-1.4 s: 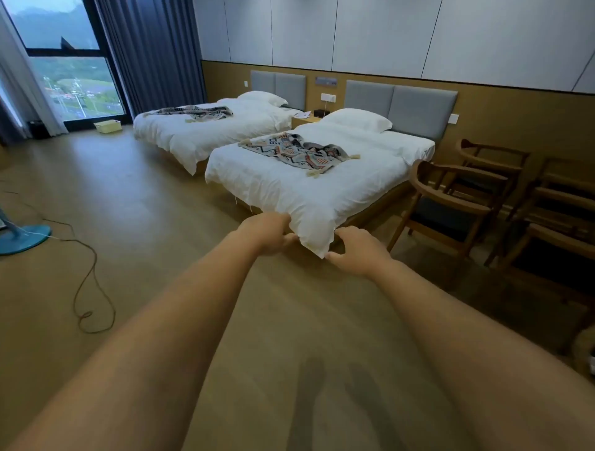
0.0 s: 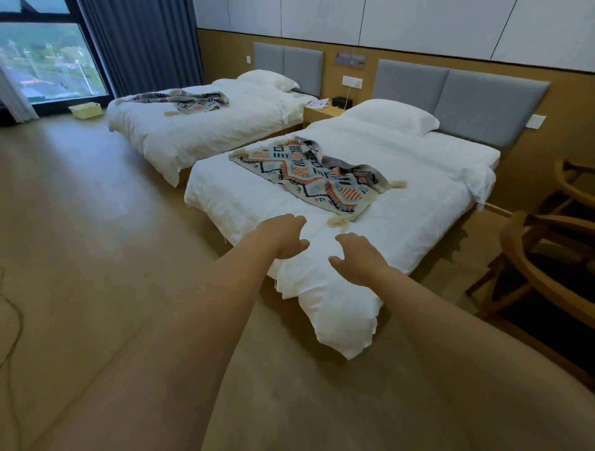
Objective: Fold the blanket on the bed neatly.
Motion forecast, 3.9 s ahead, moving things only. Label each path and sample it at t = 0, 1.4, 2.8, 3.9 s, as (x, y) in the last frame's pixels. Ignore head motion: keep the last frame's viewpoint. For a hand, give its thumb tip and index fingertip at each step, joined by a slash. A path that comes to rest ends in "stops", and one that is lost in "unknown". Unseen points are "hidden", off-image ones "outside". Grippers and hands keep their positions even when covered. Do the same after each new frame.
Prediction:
patterned knit blanket with tassels: (314, 177) (314, 177) (299, 166) (283, 149)
left hand: (308, 238)/(302, 215) (249, 136)/(250, 132) (238, 162)/(245, 161) (257, 147)/(260, 147)
right hand: (330, 255)/(339, 240) (258, 140)/(264, 140) (252, 169)/(253, 170) (259, 153)/(259, 155)

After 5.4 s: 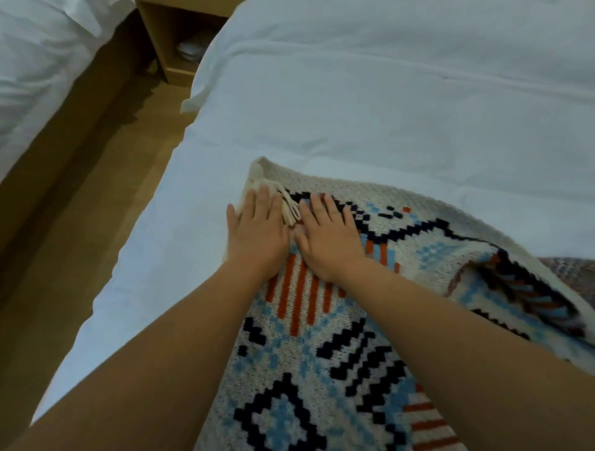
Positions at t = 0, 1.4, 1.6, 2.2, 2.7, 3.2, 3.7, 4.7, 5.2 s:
patterned knit blanket with tassels: (400, 325) outside outside outside (545, 329) outside outside outside outside
left hand: (284, 218)/(273, 186) outside outside outside outside outside outside outside outside
right hand: (296, 227)/(303, 196) outside outside outside outside outside outside outside outside

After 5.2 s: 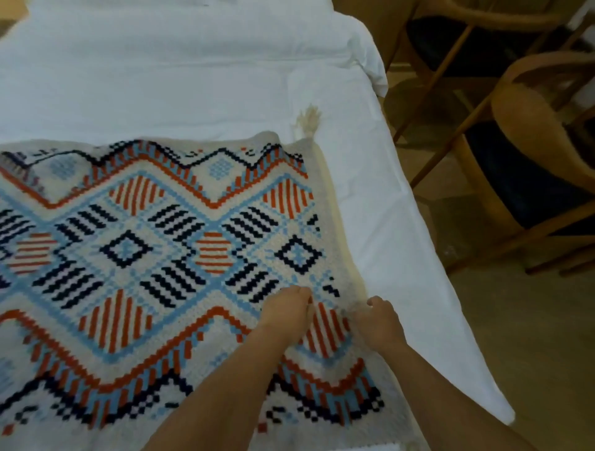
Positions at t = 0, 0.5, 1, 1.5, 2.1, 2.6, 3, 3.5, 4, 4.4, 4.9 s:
patterned knit blanket with tassels: (139, 274) (198, 221) (217, 225) (148, 244) (31, 289) outside outside outside outside outside outside
left hand: (312, 298)/(308, 290) (333, 190)/(316, 189) (313, 195)/(308, 190) (254, 183)/(258, 188) (82, 200)/(89, 197) outside outside outside outside outside outside
right hand: (354, 306)/(365, 303) (324, 249)/(343, 244) (323, 249)/(339, 253) (284, 267)/(286, 279) (50, 289)/(49, 304) outside outside outside outside outside outside

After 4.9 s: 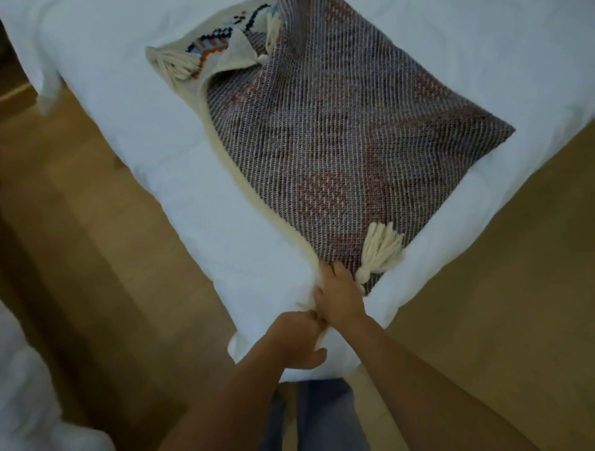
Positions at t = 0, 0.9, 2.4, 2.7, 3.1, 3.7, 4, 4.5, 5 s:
patterned knit blanket with tassels: (335, 126) (322, 126) (269, 62) (244, 61) (249, 63) (262, 53) (270, 75) (270, 54) (267, 66)
left hand: (327, 342)/(324, 317) (296, 268)/(290, 263) (141, 75)/(153, 73) (127, 67)/(140, 70) (152, 50)/(142, 47) (170, 43)/(175, 33) (222, 38)/(211, 41) (200, 21)/(192, 29) (215, 34)/(214, 32)
right hand: (317, 283)/(321, 257) (306, 287)/(313, 271) (193, 35)/(199, 43) (140, 60)/(144, 63) (135, 78)/(142, 74) (190, 27)/(194, 34) (259, 9)/(261, 2) outside outside

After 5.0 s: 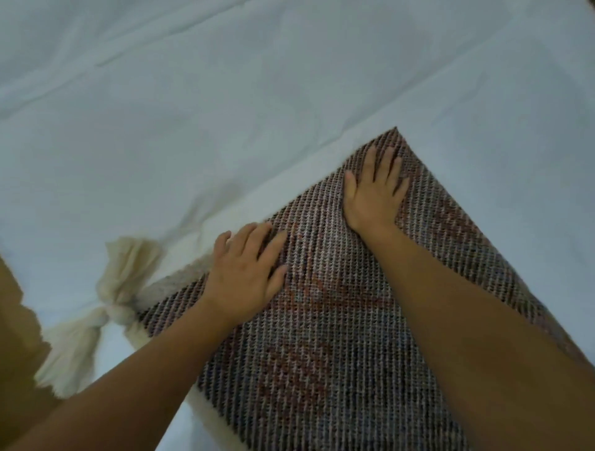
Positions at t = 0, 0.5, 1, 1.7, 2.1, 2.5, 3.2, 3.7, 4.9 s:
patterned knit blanket with tassels: (363, 335) (383, 362) (405, 437) (440, 421) (474, 450) outside outside outside (333, 317)
left hand: (281, 263)/(272, 235) (176, 309)/(145, 308) (185, 357)/(202, 314) outside outside outside outside outside (267, 244)/(260, 212)
right hand: (349, 171)/(375, 148) (218, 303)/(252, 268) (240, 365)/(274, 331) outside outside outside outside outside (163, 304)/(198, 306)

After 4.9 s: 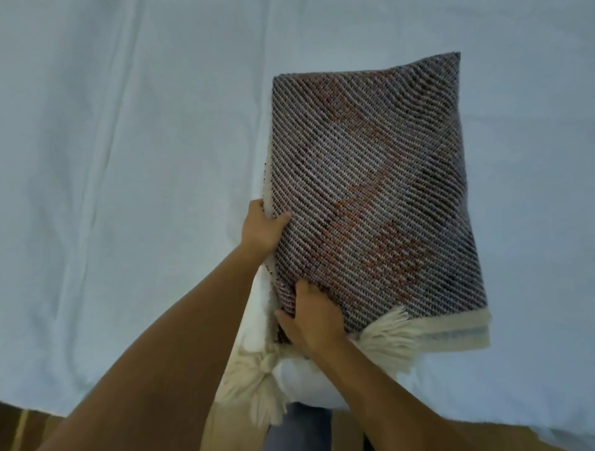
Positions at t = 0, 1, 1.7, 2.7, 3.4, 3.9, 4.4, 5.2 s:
patterned knit blanket with tassels: (372, 205) (378, 214) (363, 202) (366, 195) (394, 272) (392, 288) (374, 275) (370, 275)
left hand: (291, 210)/(267, 202) (306, 279)/(270, 244) (298, 87)/(277, 74) (295, 97)/(290, 83) (281, 338)/(290, 317) (329, 340)/(329, 296) (354, 258)/(332, 220) (476, 299)/(440, 239)
right hand: (276, 301)/(295, 285) (336, 302)/(336, 293) (369, 128)/(375, 97) (403, 93)/(421, 85) (477, 345)/(474, 317) (449, 320)/(450, 297) (392, 248)/(401, 212) (460, 192)/(439, 213)

